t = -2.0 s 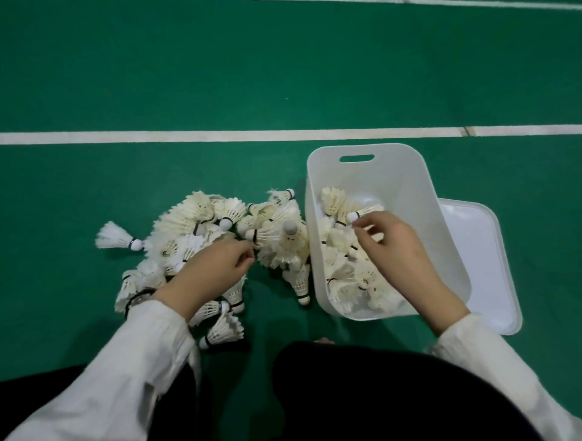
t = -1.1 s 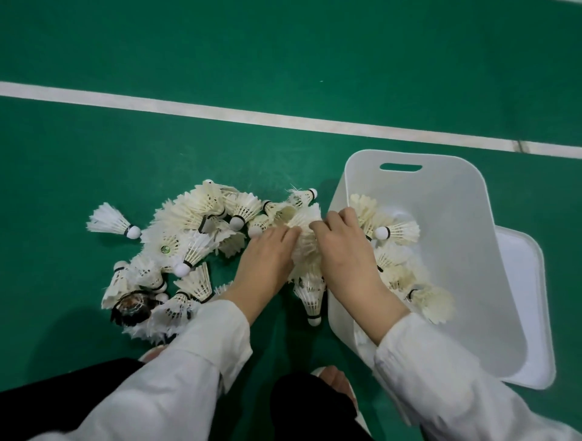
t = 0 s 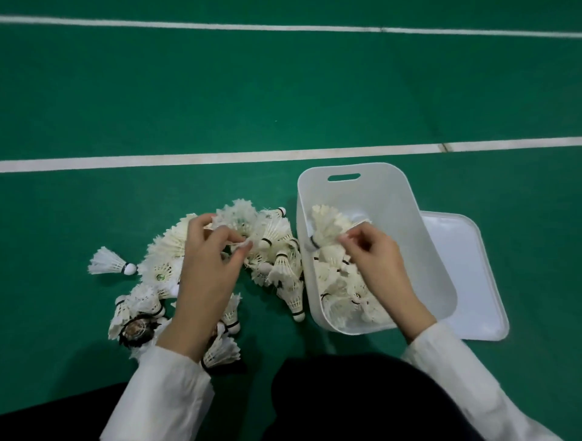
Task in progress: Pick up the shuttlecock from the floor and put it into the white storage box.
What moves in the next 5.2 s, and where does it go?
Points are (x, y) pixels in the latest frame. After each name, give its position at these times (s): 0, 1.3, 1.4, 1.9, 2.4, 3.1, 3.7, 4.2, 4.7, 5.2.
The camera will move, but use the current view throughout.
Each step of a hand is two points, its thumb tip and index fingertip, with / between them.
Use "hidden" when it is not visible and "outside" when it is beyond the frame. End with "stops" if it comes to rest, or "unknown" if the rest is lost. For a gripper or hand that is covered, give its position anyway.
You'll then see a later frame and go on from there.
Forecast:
white feather shuttlecock: (236, 220) (343, 252) (327, 250) (327, 250) (327, 250) (327, 250) (327, 250) hidden hidden hidden
white feather shuttlecock: (184, 270) (184, 270) (184, 270) (190, 263) (208, 296) (235, 345) (214, 298) (280, 247) (294, 234) (307, 221)
white feather shuttlecock: (231, 314) (231, 314) (231, 314) (231, 314) (231, 314) (231, 303) (214, 259) (278, 217) (327, 228) (343, 262)
white feather shuttlecock: (282, 269) (282, 269) (282, 269) (279, 259) (246, 280) (252, 258) (245, 253) (353, 235) hidden hidden
left hand: (252, 242)/(245, 246) (208, 285)/(210, 279) (190, 284)/(191, 277) (189, 267)/(190, 245) (184, 281)/(195, 258) (236, 306)/(216, 279) (221, 262)/(221, 271) (281, 234)/(282, 235) (330, 241)/(326, 244) (316, 236)/(310, 233)
right hand: (338, 234)/(341, 241) (342, 254)/(347, 231) (319, 245)/(321, 222) (273, 279)/(270, 268) (261, 281)/(259, 275) (254, 266)/(253, 259) (254, 261)/(257, 263) (357, 244)/(355, 245) (342, 247)/(327, 226) (340, 274)/(347, 278)

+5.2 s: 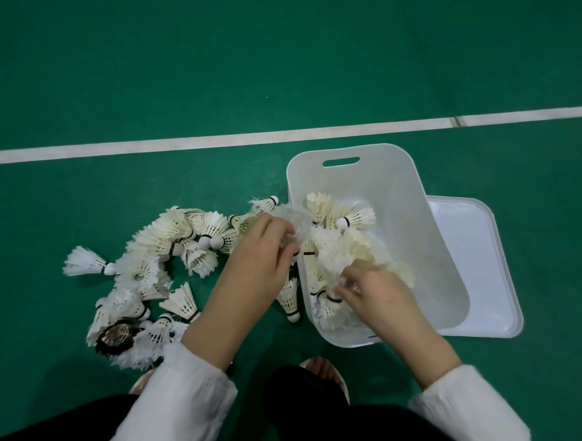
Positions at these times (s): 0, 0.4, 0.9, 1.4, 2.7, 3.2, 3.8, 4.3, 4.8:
white feather shuttlecock: (291, 223) (310, 235) (322, 242) (314, 230) hidden hidden hidden hidden hidden
white feather shuttlecock: (337, 264) (341, 252) hidden hidden hidden hidden hidden hidden hidden
off-white feather shuttlecock: hidden hidden hidden (234, 251) (209, 241) (232, 241) (228, 245) (222, 235) (348, 187)
cream feather shuttlecock: hidden hidden hidden hidden (174, 233) (174, 282) (180, 301) (163, 291) (218, 243)
white feather shuttlecock: (199, 258) (199, 258) (199, 258) (199, 258) (199, 258) (194, 260) (189, 262) (179, 256) (259, 201)
left hand: (302, 240)/(296, 235) (312, 247)/(310, 247) (318, 257)/(318, 254) (192, 265)/(190, 265) (183, 243)/(185, 239) (181, 237)/(181, 234) (166, 270)/(178, 251) (161, 242)/(158, 251) (251, 177)/(238, 197)
right hand: (334, 278)/(343, 282) (341, 267)/(335, 248) (332, 257)/(334, 259) (314, 239)/(315, 239) (219, 244)/(224, 243) (236, 249)/(237, 247) (235, 251)/(237, 250) (231, 245)/(231, 243) (356, 200)/(350, 200)

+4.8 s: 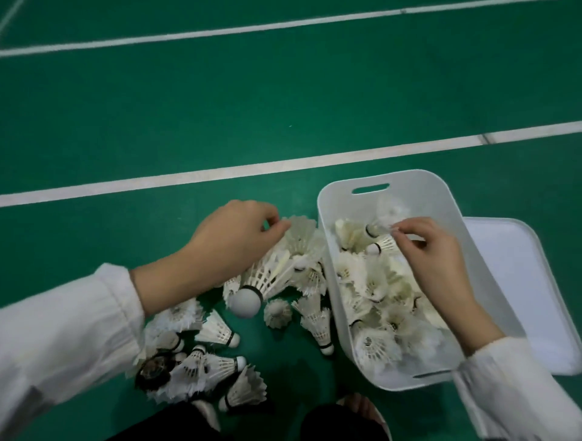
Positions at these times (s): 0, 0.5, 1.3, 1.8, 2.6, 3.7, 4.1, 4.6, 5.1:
off-white feather shuttlecock: (387, 218) (375, 250) hidden hidden hidden hidden hidden hidden hidden
cream feather shuttlecock: (262, 282) (329, 305) (322, 240) (331, 243) (388, 212) (395, 219) stops
white feather shuttlecock: (298, 236) (349, 255) (343, 217) (361, 232) (361, 232) hidden hidden hidden hidden
off-white feather shuttlecock: hidden hidden hidden hidden hidden (264, 273) (252, 285) (247, 279) (249, 279)
cream feather shuttlecock: hidden hidden hidden hidden hidden (183, 273) (177, 260) (131, 284) (143, 283)
left hand: (290, 215)/(277, 233) (332, 237)/(324, 255) (326, 257)/(323, 250) (328, 253)/(326, 252) (307, 263)/(298, 269) (194, 281)/(188, 274) (173, 265)/(176, 267) (163, 300)/(144, 290) (157, 301)/(152, 302)
right hand: (395, 231)/(388, 230) (373, 246)/(364, 239) (350, 227)/(349, 225) (365, 243)/(352, 223) (384, 225)/(383, 218) (274, 274)/(274, 273) (260, 281)/(259, 281) (257, 281)/(255, 279) (263, 282)/(258, 280)

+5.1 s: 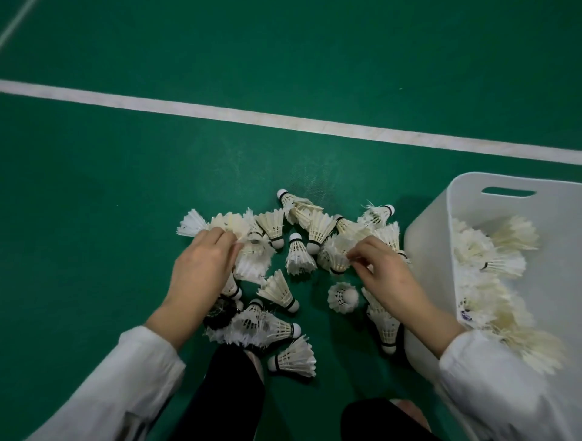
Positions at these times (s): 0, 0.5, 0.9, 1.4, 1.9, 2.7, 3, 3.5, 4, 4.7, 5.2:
off-white feather shuttlecock: (338, 254) (483, 248) outside hidden hidden hidden hidden hidden hidden hidden hidden
cream feather shuttlecock: (231, 225) (422, 209) (561, 251) (543, 251) (535, 253) (530, 266) (555, 250) (512, 266) hidden hidden hidden
bright white feather shuttlecock: (253, 257) (421, 257) (567, 297) (550, 303) outside (500, 221) stops
cream feather shuttlecock: (278, 291) (278, 291) (278, 291) (278, 291) (278, 291) (278, 291) (278, 291) (278, 291) (278, 291) (285, 300) (274, 297)
left hand: (242, 248)/(234, 247) (430, 225)/(400, 224) (581, 273)/(547, 271) (561, 279)/(532, 281) (541, 282)/(514, 278) (520, 297)/(507, 291) (503, 274)/(499, 258) (397, 271)/(373, 273) (294, 269)/(290, 268) (281, 286)/(280, 283) (297, 264)/(290, 238)
right hand: (354, 262)/(348, 258) (493, 272)/(484, 265) outside outside (576, 240)/(574, 245) (533, 302)/(539, 280) (548, 268)/(551, 265) (504, 278)/(497, 270) (361, 303)/(350, 285) (349, 301)/(351, 280) (337, 315)/(337, 273)

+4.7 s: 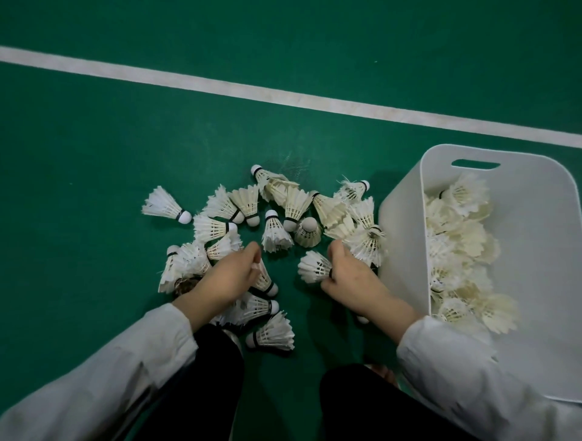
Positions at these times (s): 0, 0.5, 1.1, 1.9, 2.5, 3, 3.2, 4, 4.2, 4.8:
off-white feather shuttlecock: (315, 267) (316, 276) (323, 239) (550, 275) (570, 280) hidden hidden hidden hidden hidden
cream feather shuttlecock: (262, 278) (250, 275) (240, 264) (450, 290) (450, 329) (489, 292) (460, 260) (486, 288) (476, 292) (462, 301)
bright white feather shuttlecock: (276, 233) (277, 232) (278, 235) (511, 260) (484, 291) (532, 267) (515, 262) (480, 273) stops
left hand: (257, 264)/(256, 261) (273, 241)/(265, 215) (275, 208)/(262, 217) (533, 230)/(507, 233) (489, 267)/(469, 276) (533, 277)/(499, 267) (465, 297)/(468, 284) (494, 314)/(478, 311) (487, 294)/(469, 290) (334, 259)/(323, 256)
right hand: (325, 276)/(327, 255) (314, 290)/(313, 249) (330, 249)/(333, 251) (553, 290)/(542, 288) (560, 287)/(559, 266) (533, 289)/(527, 284) (528, 272)/(520, 272) (476, 311)/(467, 303) (484, 306)/(473, 300) (466, 295)/(442, 273)

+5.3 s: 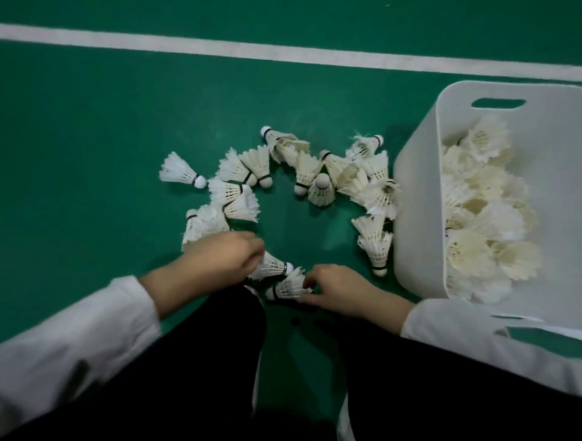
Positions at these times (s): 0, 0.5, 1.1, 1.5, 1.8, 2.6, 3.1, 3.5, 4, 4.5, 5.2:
off-white feather shuttlecock: (289, 286) (311, 234) (333, 243) (336, 242) (335, 243) (410, 156) (453, 220) (439, 239) hidden hidden hidden
frayed white feather shuttlecock: (272, 266) (276, 268) (294, 267) (266, 199) (249, 231) (365, 119) (442, 139) (437, 154) (466, 191) (493, 227) (548, 249)
bright white feather shuttlecock: (250, 259) (250, 259) (250, 259) (250, 259) (259, 266) (374, 176) (470, 189) (469, 208) (570, 186) (506, 278) outside
left hand: (263, 252)/(258, 255) (261, 263)/(252, 266) (284, 269)/(293, 267) (260, 211)/(269, 209) (253, 285)/(252, 259) (385, 143)/(356, 148) (473, 161)/(447, 169) (472, 179)/(445, 188) (562, 172)/(530, 181) (517, 237)/(515, 234) outside/(563, 253)
right hand: (298, 297)/(306, 287) (317, 246)/(318, 243) (341, 259)/(333, 258) (345, 259)/(336, 258) (341, 256)/(335, 256) (434, 170)/(424, 167) (472, 227)/(466, 223) (446, 228)/(441, 211) (545, 222)/(532, 215) (517, 293)/(507, 293) (562, 264)/(563, 265)

